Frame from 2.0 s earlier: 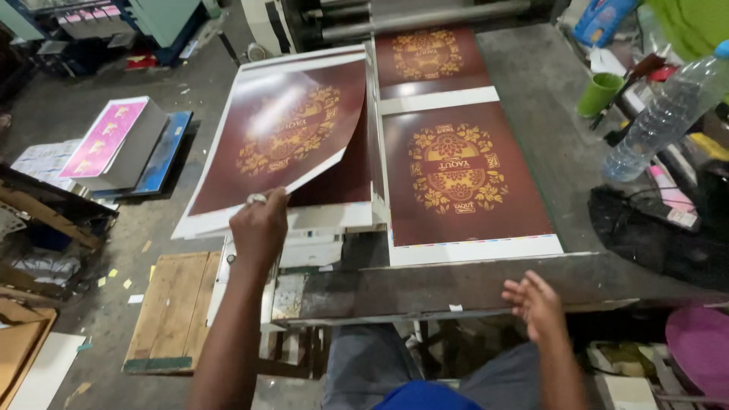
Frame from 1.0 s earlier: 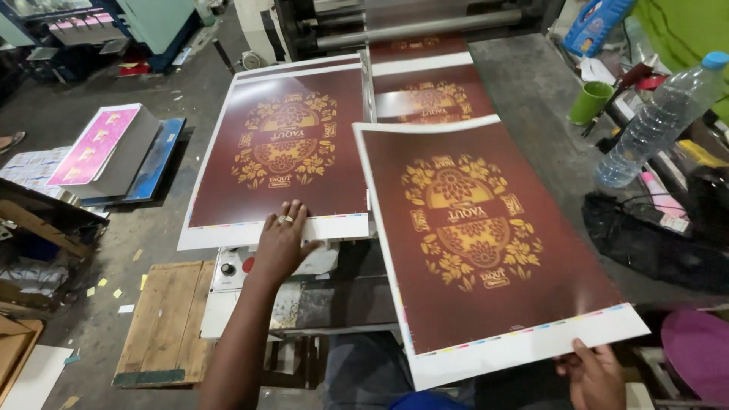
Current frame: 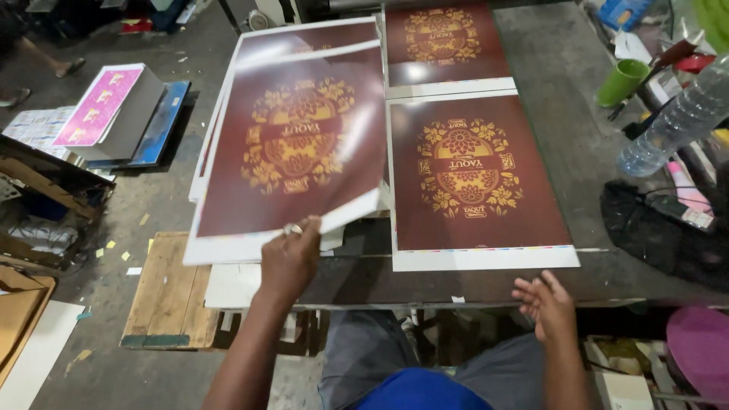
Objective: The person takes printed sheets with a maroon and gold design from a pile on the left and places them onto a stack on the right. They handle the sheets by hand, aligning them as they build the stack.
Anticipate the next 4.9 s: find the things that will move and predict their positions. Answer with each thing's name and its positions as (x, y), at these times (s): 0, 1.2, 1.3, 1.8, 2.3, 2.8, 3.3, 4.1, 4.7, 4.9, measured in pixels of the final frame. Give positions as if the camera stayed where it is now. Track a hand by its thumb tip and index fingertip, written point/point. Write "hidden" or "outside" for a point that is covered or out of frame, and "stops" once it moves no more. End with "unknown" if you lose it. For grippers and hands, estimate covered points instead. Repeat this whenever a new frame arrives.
maroon and gold printed sheet: (296, 134) (487, 225) (484, 231) (469, 209) (432, 26) stops
maroon and gold printed sheet: (302, 42) (302, 42) (302, 42) (294, 100) (304, 117) (381, 181) (482, 214) (467, 197) (402, 70) (402, 70)
maroon and gold printed sheet: hidden hidden hidden hidden (275, 94) (275, 94) (275, 94) (291, 108) (314, 118) (361, 176)
left hand: (314, 233)/(316, 224) (326, 207)/(308, 180) (319, 197)/(308, 182) (315, 191)/(308, 187) (330, 197)/(325, 191) (417, 278)/(406, 261) (334, 202)/(302, 167) (307, 172)/(303, 180) (363, 205)/(366, 188) (441, 277)/(445, 249)
right hand: (535, 282)/(538, 271) (590, 345)/(590, 336) (586, 348)/(587, 341) (558, 304)/(559, 294) (533, 303)/(535, 291) (490, 289)/(488, 280) (582, 339)/(584, 329) (546, 281)/(546, 276) (506, 290)/(503, 275) (468, 286)/(459, 274)

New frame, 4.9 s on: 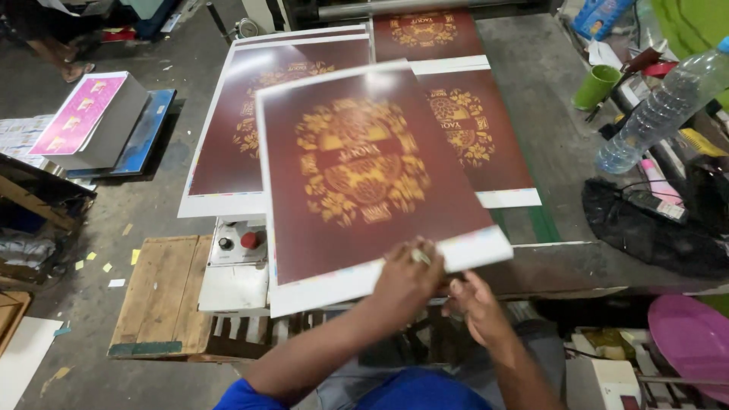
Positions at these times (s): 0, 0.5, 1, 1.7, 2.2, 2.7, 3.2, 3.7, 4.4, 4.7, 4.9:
maroon and gold printed sheet: (364, 162) (453, 183) (472, 217) (406, 70) stops
maroon and gold printed sheet: (241, 125) (241, 125) (284, 104) (265, 142) (295, 251) (425, 209) (465, 231) (435, 183) (405, 117) stops
maroon and gold printed sheet: hidden hidden hidden (273, 104) (273, 104) (273, 104) (273, 104) (277, 99) (292, 112) (354, 167) (379, 177)
left hand: (432, 274)/(436, 246) (352, 220)/(341, 193) (307, 193)/(300, 198) (313, 210)/(312, 215) (448, 319)/(448, 297) (350, 206)/(340, 197) (324, 197)/(305, 176) (315, 184)/(301, 186) (327, 195)/(325, 183) (428, 294)/(430, 268) (416, 270)/(399, 235)
right hand: (457, 284)/(448, 272) (552, 311)/(552, 301) (562, 336)/(562, 329) (533, 281)/(543, 272) (468, 302)/(455, 295) (546, 312)/(548, 302) (584, 330)/(582, 326) (548, 266)/(548, 261) (492, 264)/(488, 252) (458, 280)/(444, 274) (498, 286)/(496, 278)

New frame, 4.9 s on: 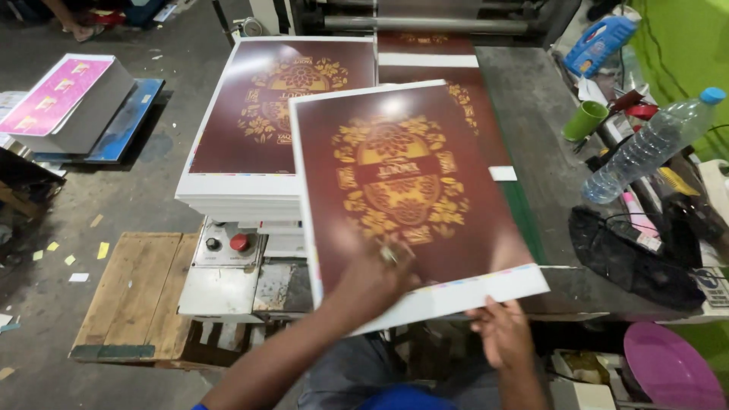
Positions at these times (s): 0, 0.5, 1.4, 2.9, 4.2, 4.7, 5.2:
maroon and gold printed sheet: (399, 180) (479, 212) (450, 51) (450, 51) (450, 51) hidden hidden
maroon and gold printed sheet: (279, 93) (279, 93) (318, 109) (468, 218) (440, 68) stops
maroon and gold printed sheet: hidden hidden (211, 125) (300, 95) (398, 174) (477, 215) (463, 202)
left hand: (417, 278)/(403, 242) (339, 203)/(316, 171) (326, 192)/(325, 188) (326, 188)/(311, 184) (441, 294)/(434, 268) (339, 201)/(311, 167) (327, 195)/(310, 179)
right hand: (491, 299)/(488, 291) (560, 340)/(560, 335) (505, 287)/(509, 275) (538, 324)/(540, 316) (478, 296)/(470, 289) (555, 340)/(554, 333) (536, 300)/(535, 295)

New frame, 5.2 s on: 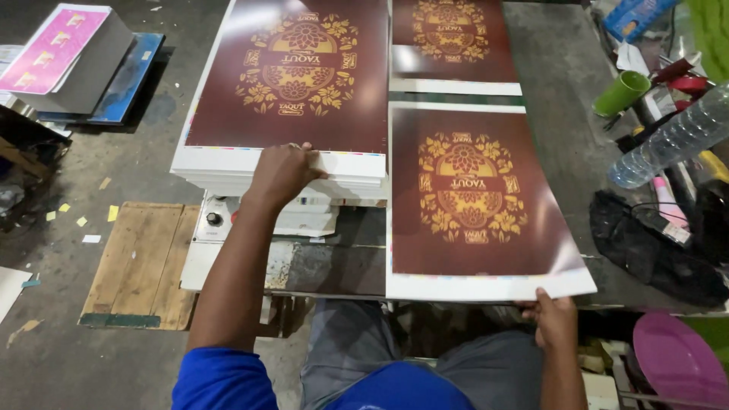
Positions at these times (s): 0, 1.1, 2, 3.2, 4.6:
maroon and gold printed sheet: (469, 188) outside outside outside hidden
maroon and gold printed sheet: (296, 64) (310, 98) (491, 185) (487, 88) (487, 88)
maroon and gold printed sheet: hidden (261, 74) (261, 74) (353, 134) (468, 154)
maroon and gold printed sheet: hidden hidden hidden (289, 19) (306, 67)
left hand: (327, 176)/(310, 159) (385, 254)/(383, 236) (328, 180)/(308, 156) (416, 261)/(410, 248) (309, 169)/(306, 167)
right hand: (539, 288)/(537, 283) (410, 241)/(400, 241) (549, 303)/(552, 292) (432, 277)/(422, 260) (519, 234)/(521, 229)

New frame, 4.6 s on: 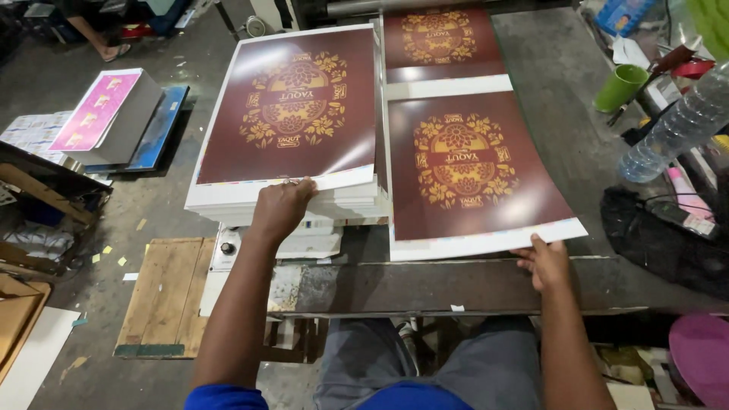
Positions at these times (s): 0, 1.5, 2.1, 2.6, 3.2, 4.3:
maroon and gold printed sheet: (465, 161) (422, 58) (422, 58) (422, 58) (422, 58) hidden
maroon and gold printed sheet: (294, 100) (474, 233) (457, 166) stops
maroon and gold printed sheet: hidden (294, 98) (296, 104) (372, 171) (493, 213) (420, 40)
maroon and gold printed sheet: hidden hidden hidden (257, 110) (257, 110) (317, 138)
left hand: (313, 190)/(310, 188) (323, 200)/(306, 177) (301, 183)/(300, 184) (439, 311)/(435, 286) (335, 206)/(308, 170) (356, 232)/(353, 220)
right hand: (532, 235)/(535, 229) (577, 335)/(578, 326) (541, 272)/(549, 264) (458, 290)/(448, 280) (583, 337)/(582, 329) (509, 300)/(508, 287)

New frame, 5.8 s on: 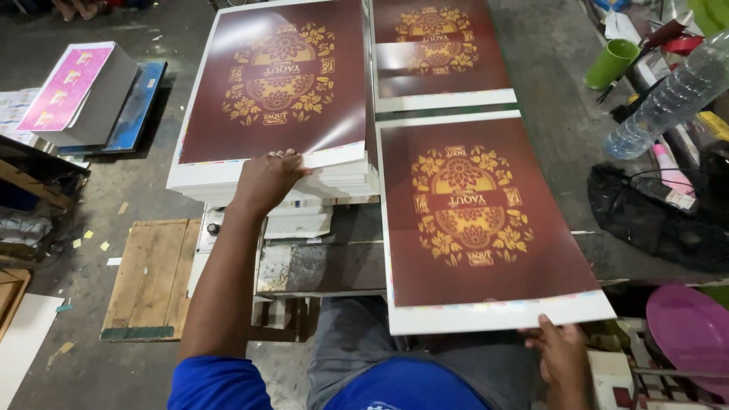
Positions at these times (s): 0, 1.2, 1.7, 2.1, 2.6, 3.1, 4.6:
maroon and gold printed sheet: (470, 206) (403, 50) (403, 50) (403, 50) (403, 50) (403, 50) hidden
maroon and gold printed sheet: (280, 74) (324, 146) (384, 144) (421, 142) (458, 141) (465, 110) (465, 110)
maroon and gold printed sheet: hidden (141, 84) (141, 84) (224, 66) (269, 58) (364, 115) (476, 160)
maroon and gold printed sheet: hidden hidden hidden hidden hidden (259, 45) (317, 108)
left hand: (309, 170)/(294, 168) (415, 294)/(409, 265) (323, 190)/(293, 155) (313, 175)/(304, 153) (298, 167)/(295, 164) (404, 259)/(407, 243) (331, 211)/(330, 204)
right hand: (543, 317)/(542, 312) (482, 258)/(475, 247) unknown

